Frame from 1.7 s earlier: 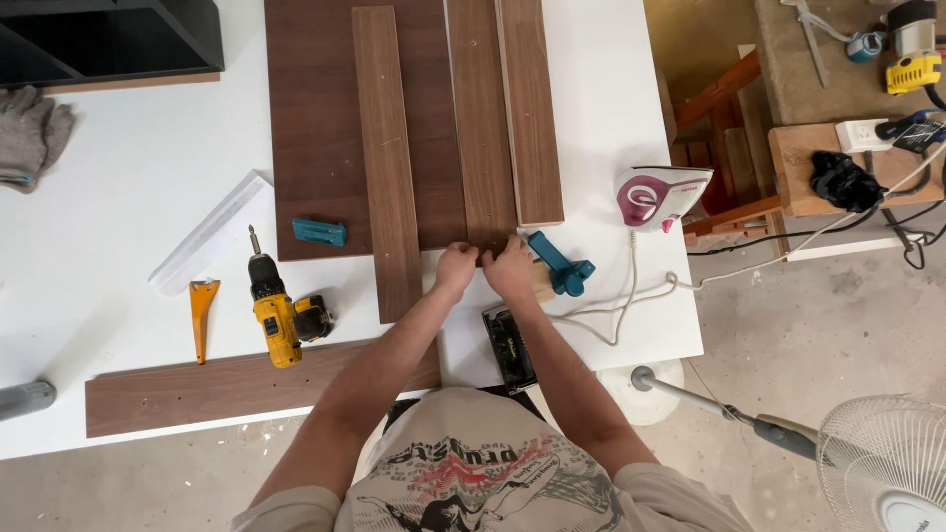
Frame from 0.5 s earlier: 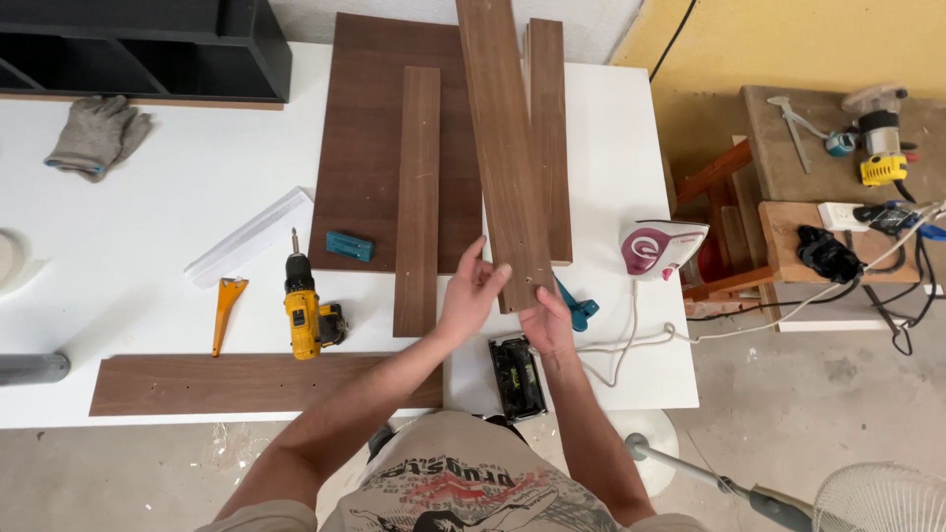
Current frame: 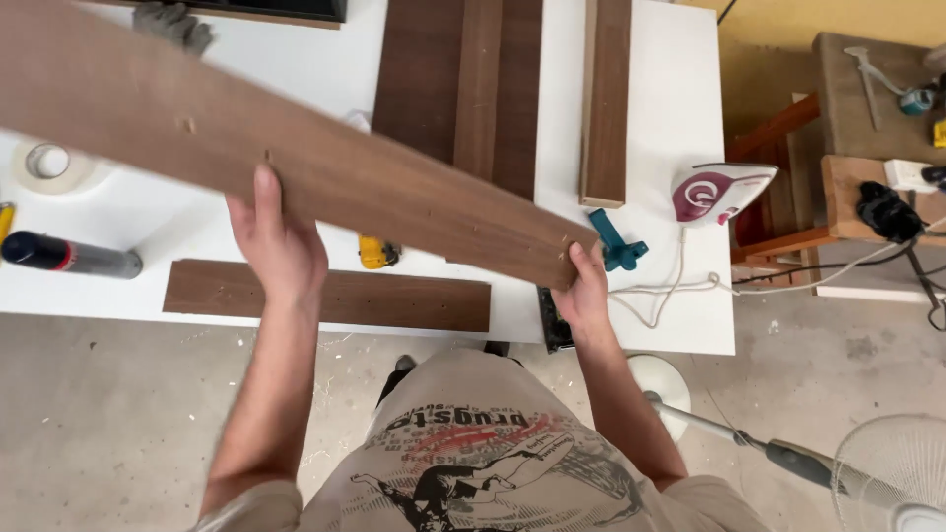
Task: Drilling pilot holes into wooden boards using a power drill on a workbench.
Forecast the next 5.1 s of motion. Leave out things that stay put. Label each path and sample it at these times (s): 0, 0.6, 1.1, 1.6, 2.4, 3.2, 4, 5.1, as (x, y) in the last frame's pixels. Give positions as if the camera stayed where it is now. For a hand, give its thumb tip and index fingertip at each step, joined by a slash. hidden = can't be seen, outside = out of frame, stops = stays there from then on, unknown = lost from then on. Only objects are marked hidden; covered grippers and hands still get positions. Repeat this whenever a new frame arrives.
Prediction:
wide walnut board with drilled holes: (318, 170) (326, 298) (314, 297) (320, 293) stops
narrow walnut board with raw edge: (608, 89) (608, 89) (608, 89) (608, 89) (611, 80) (617, 86) (490, 133) (484, 115)
left hand: (256, 170)/(245, 151) (275, 304)/(285, 315) (276, 297)/(291, 319) (284, 298)/(299, 320) (478, 301)/(464, 318) (552, 196)/(539, 194) (495, 113)/(468, 139) (519, 174)/(482, 131)
right hand: (570, 246)/(576, 225) (478, 288)/(493, 288) (455, 315)/(493, 293) (476, 310)/(498, 307) (580, 171)/(626, 147) (609, 189)/(639, 156) (502, 253)/(518, 225) (578, 166)/(615, 143)

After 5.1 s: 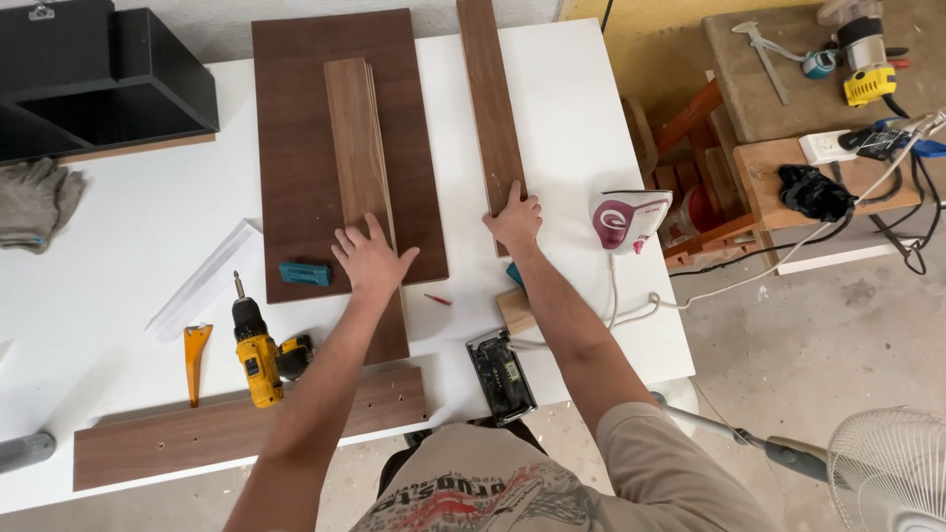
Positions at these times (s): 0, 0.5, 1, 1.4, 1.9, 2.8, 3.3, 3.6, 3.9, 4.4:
narrow walnut board with raw edge: (364, 199) (325, 262) stops
narrow walnut board with pilot holes: (492, 118) (487, 114) (296, 245) (62, 421) outside (202, 486) (167, 483) (149, 491) (167, 503) (168, 513)
left hand: (415, 251)/(366, 217) (431, 271)/(406, 246) (268, 207)/(311, 202) (41, 387)/(136, 318) (197, 513)/(236, 500) (197, 443)/(201, 459) (95, 443)/(84, 445) (85, 451)/(74, 453) (97, 465)/(85, 467) (98, 477)/(84, 480)
right hand: (485, 217)/(518, 184) (492, 209)/(522, 179) (454, 353)/(478, 304) (436, 400)/(466, 364) (413, 450)/(432, 432) (393, 406)/(429, 392) (370, 404)/(417, 396) (360, 405)/(416, 397) (375, 411)/(434, 402) (382, 426)/(434, 420)

